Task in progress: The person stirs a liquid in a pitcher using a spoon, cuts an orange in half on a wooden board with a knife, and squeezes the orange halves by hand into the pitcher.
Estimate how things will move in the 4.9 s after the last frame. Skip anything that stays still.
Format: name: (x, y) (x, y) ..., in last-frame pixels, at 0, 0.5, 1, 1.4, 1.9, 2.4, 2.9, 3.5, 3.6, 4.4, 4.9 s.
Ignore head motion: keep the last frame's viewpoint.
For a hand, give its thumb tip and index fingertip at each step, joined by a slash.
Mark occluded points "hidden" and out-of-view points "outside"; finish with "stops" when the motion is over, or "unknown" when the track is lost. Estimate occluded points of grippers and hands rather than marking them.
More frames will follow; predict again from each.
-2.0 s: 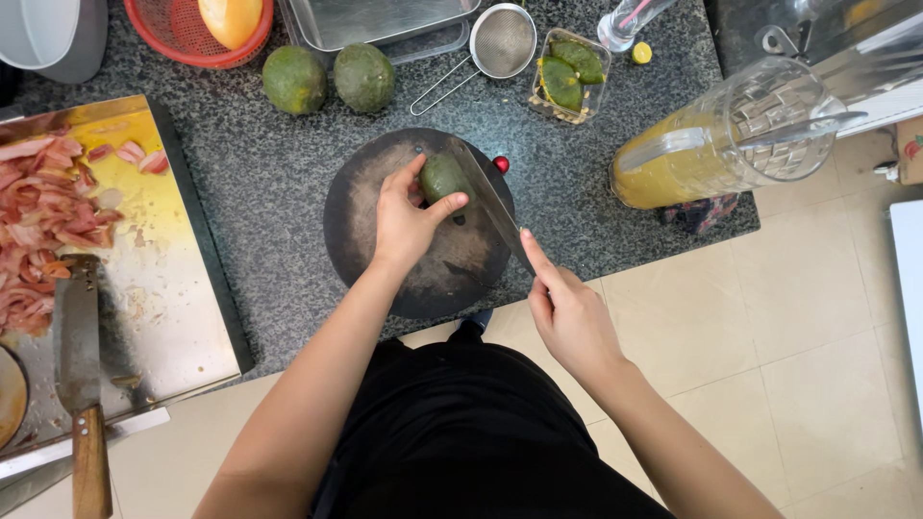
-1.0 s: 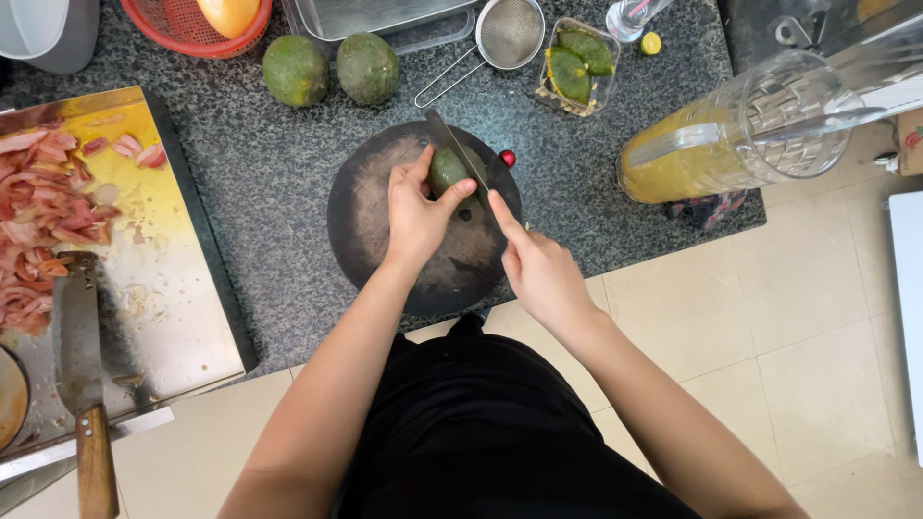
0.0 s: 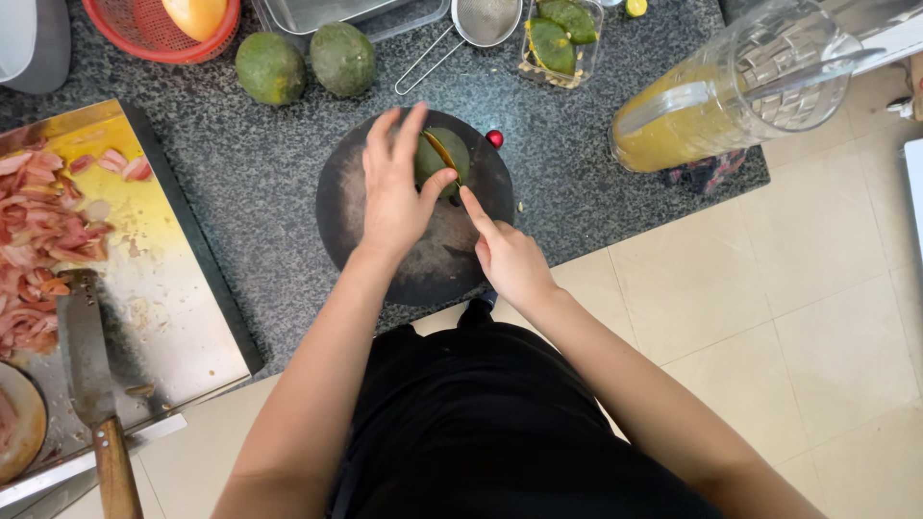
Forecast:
wooden-handled kitchen knife: (460, 189) (486, 221) (543, 220) (544, 206) (547, 207) (547, 196) (557, 181) (573, 179) (571, 165) (663, 158) (663, 158)
green-skinned orange half: (453, 153) (454, 148) (478, 121) (478, 121) (478, 121) (478, 121) (478, 121) (478, 121) (497, 112) (588, 158) (782, 167)
green-skinned orange half: (430, 163) (428, 161) (431, 176) (408, 195) (407, 127) stops
left hand: (450, 180)/(421, 117) (453, 176)/(458, 133) (447, 215)/(427, 119) (420, 237)/(381, 142) (424, 164)/(372, 63) (444, 146)/(379, 36) (386, 62)/outside (493, 154)/(477, 65) (498, 161)/(483, 61) (571, 214)/(564, 81) (729, 219)/(778, 54)
right hand: (483, 244)/(468, 189) (526, 291)/(511, 238) (559, 268)/(557, 216) (559, 251)/(556, 195) (563, 254)/(561, 199) (562, 246)/(562, 191) (565, 238)/(575, 184) (574, 225)/(584, 195) (571, 214)/(580, 186) (623, 160)/(559, 159) (787, 134)/(700, 120)

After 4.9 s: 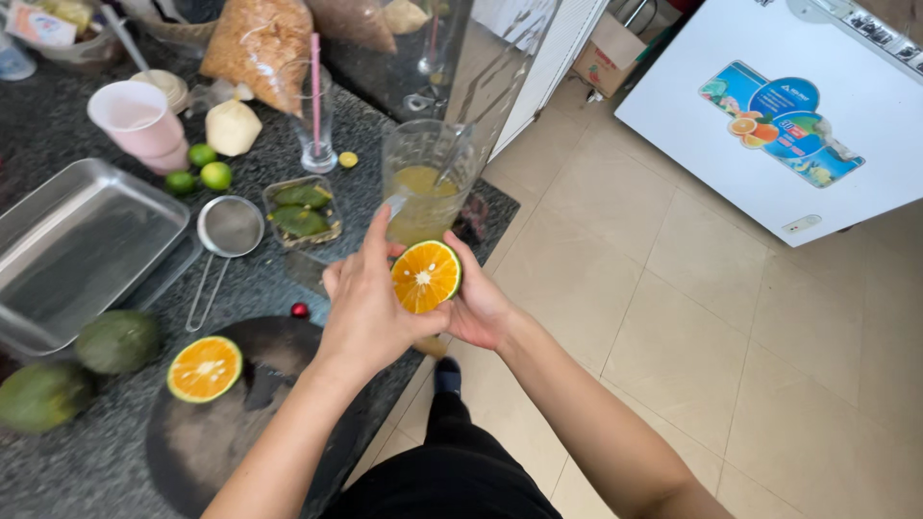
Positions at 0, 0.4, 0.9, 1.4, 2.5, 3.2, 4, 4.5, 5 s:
green-skinned orange half: (425, 275) (553, 167) (516, 97) (464, 130) hidden (462, 136) (454, 142) (447, 136) (463, 142)
left hand: (439, 317)/(379, 208) (552, 211)/(478, 118) (424, 129)/(404, 122) (416, 106)/(414, 101) (487, 125)/(469, 106) (479, 116)/(455, 95) (487, 185)/(443, 125) (489, 166)/(435, 101) (464, 143)/(449, 126)
right hand: (450, 231)/(396, 251) (551, 144)/(507, 163) (516, 60)/(481, 85) (456, 104)/(439, 117) (436, 158)/(447, 147) (460, 167)/(441, 111) (447, 169)/(453, 136) (443, 156)/(451, 140) (464, 183)/(456, 129)

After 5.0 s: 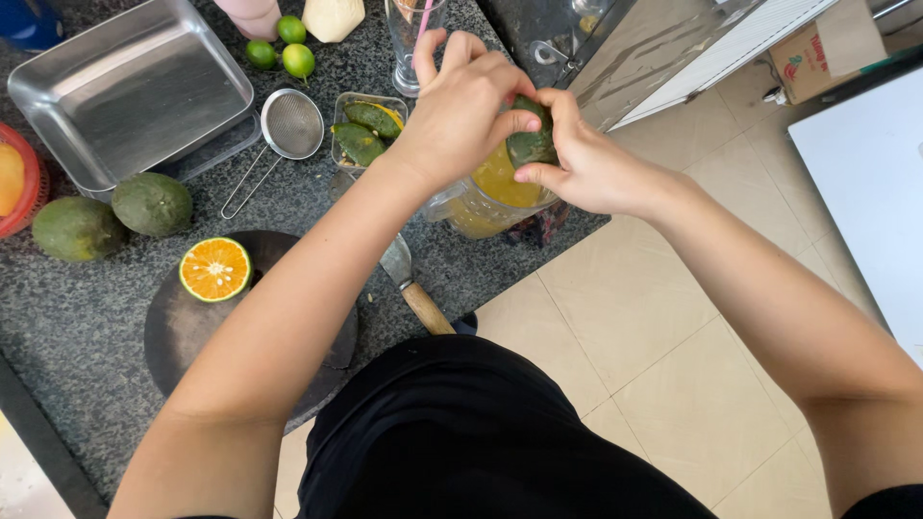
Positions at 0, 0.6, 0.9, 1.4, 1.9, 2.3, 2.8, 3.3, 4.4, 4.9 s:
green-skinned orange half: (532, 133) (531, 133) (527, 136) (515, 138) (553, 132) (555, 106) (536, 123) (522, 134) (538, 143) (533, 143)
left hand: (536, 128)/(527, 99) (536, 194)/(527, 106) (538, 205)/(527, 121) (532, 203)/(520, 57) (535, 146)/(516, 81) (470, 136)/(462, 107) (454, 153)/(450, 123) (524, 174)/(504, 123) (523, 159)/(510, 117) (520, 148)/(514, 130)
right hand: (518, 176)/(535, 101) (517, 151)/(530, 117) (514, 151)/(530, 127) (504, 154)/(528, 131) (546, 102)/(543, 75) (540, 133)/(564, 38) (534, 138)/(530, 78) (521, 152)/(529, 126) (528, 171)/(533, 143) (516, 160)/(547, 142)

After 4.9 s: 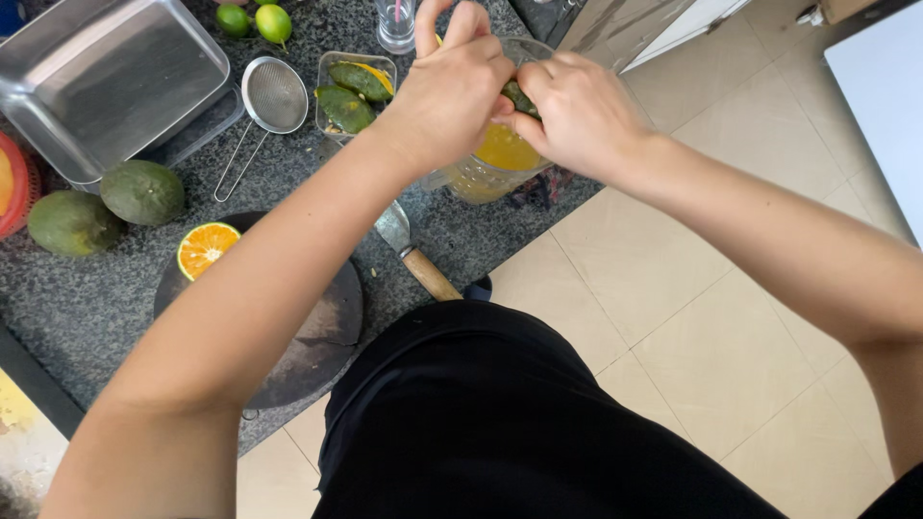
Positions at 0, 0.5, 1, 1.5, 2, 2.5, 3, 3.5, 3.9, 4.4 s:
green-skinned orange half: (519, 98) (514, 100) (524, 99) (520, 95) (541, 87) (523, 130) (566, 156) (574, 163) (562, 137) (524, 170)
left hand: (505, 105)/(497, 85) (495, 102)/(497, 90) (502, 89)/(500, 89) (509, 97)/(503, 81) (453, 110)/(426, 85) (454, 106)/(441, 84) (454, 105)/(440, 82) (456, 103)/(435, 79) (456, 106)/(428, 82) (453, 104)/(420, 86)
right hand: (501, 118)/(534, 96) (491, 113)/(531, 92) (500, 103)/(543, 95) (497, 114)/(531, 87) (525, 74)/(545, 69) (507, 132)/(514, 119) (543, 156)/(541, 146) (555, 164)/(551, 155) (547, 165)/(538, 108) (547, 169)/(513, 160)

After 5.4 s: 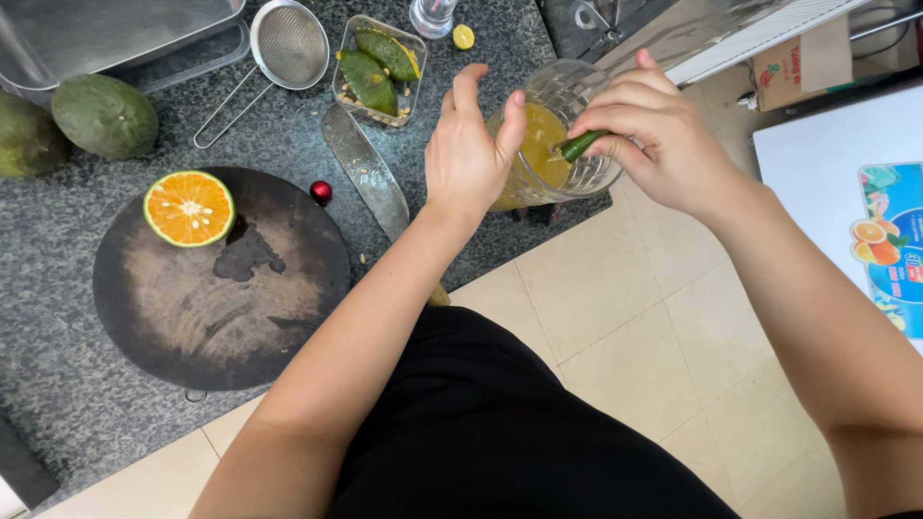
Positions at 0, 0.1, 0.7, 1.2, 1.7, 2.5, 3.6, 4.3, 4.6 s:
green-skinned orange half: (583, 144) (575, 162) (598, 136) (658, 135) (638, 133) (643, 149) (630, 139) (641, 143) (626, 102)
left hand: (519, 96)/(478, 65) (520, 95)/(478, 65) (517, 96)/(476, 67) (519, 97)/(484, 71) (544, 75)/(527, 51) (599, 103)/(601, 75) (633, 218)/(613, 83) (640, 211)/(620, 116) (618, 173)/(594, 84)
right hand: (583, 157)/(576, 136) (582, 173)/(571, 154) (599, 144)/(592, 120) (693, 82)/(624, 95) (670, 136)/(621, 86) (681, 155)/(604, 112) (650, 164)/(594, 146) (672, 151)/(622, 120) (625, 115)/(621, 78)

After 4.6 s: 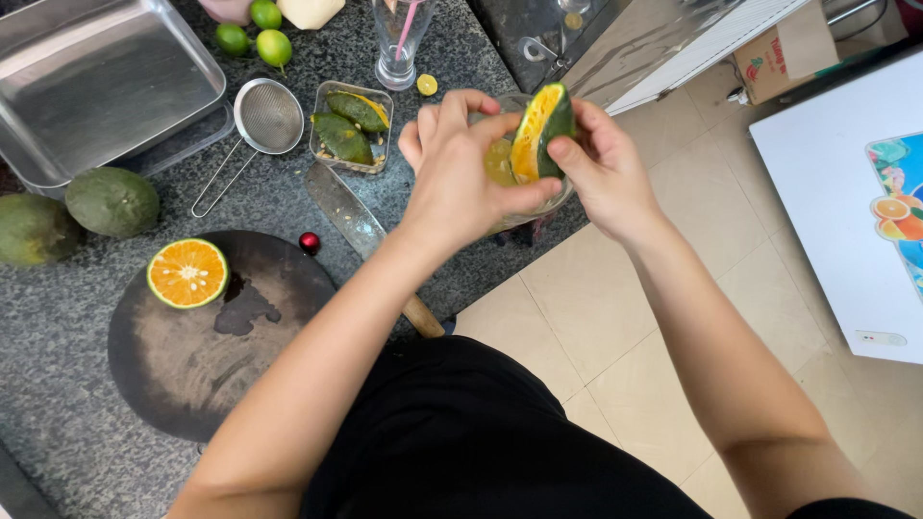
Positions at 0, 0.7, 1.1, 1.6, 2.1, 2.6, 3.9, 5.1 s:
green-skinned orange half: (542, 136) (517, 122) (523, 132) (518, 129) (513, 128) (546, 113) (339, 127) (339, 127)
green-skinned orange half: (187, 272) (187, 272) (187, 272) (187, 272) (187, 272) (187, 272) (163, 293) (575, 187)
left hand: (553, 198)/(518, 122) (543, 181)/(498, 114) (561, 193)/(502, 130) (554, 179)/(514, 124) (553, 175)/(514, 127) (541, 151)/(473, 74) (224, 318)/(123, 259) (575, 247)/(535, 110)
right hand: (555, 144)/(551, 110) (501, 133)/(520, 114) (513, 137)/(534, 131) (505, 139)/(532, 129) (502, 131)/(530, 128) (505, 110)/(543, 119) (313, 205)/(320, 155) (602, 127)/(536, 148)

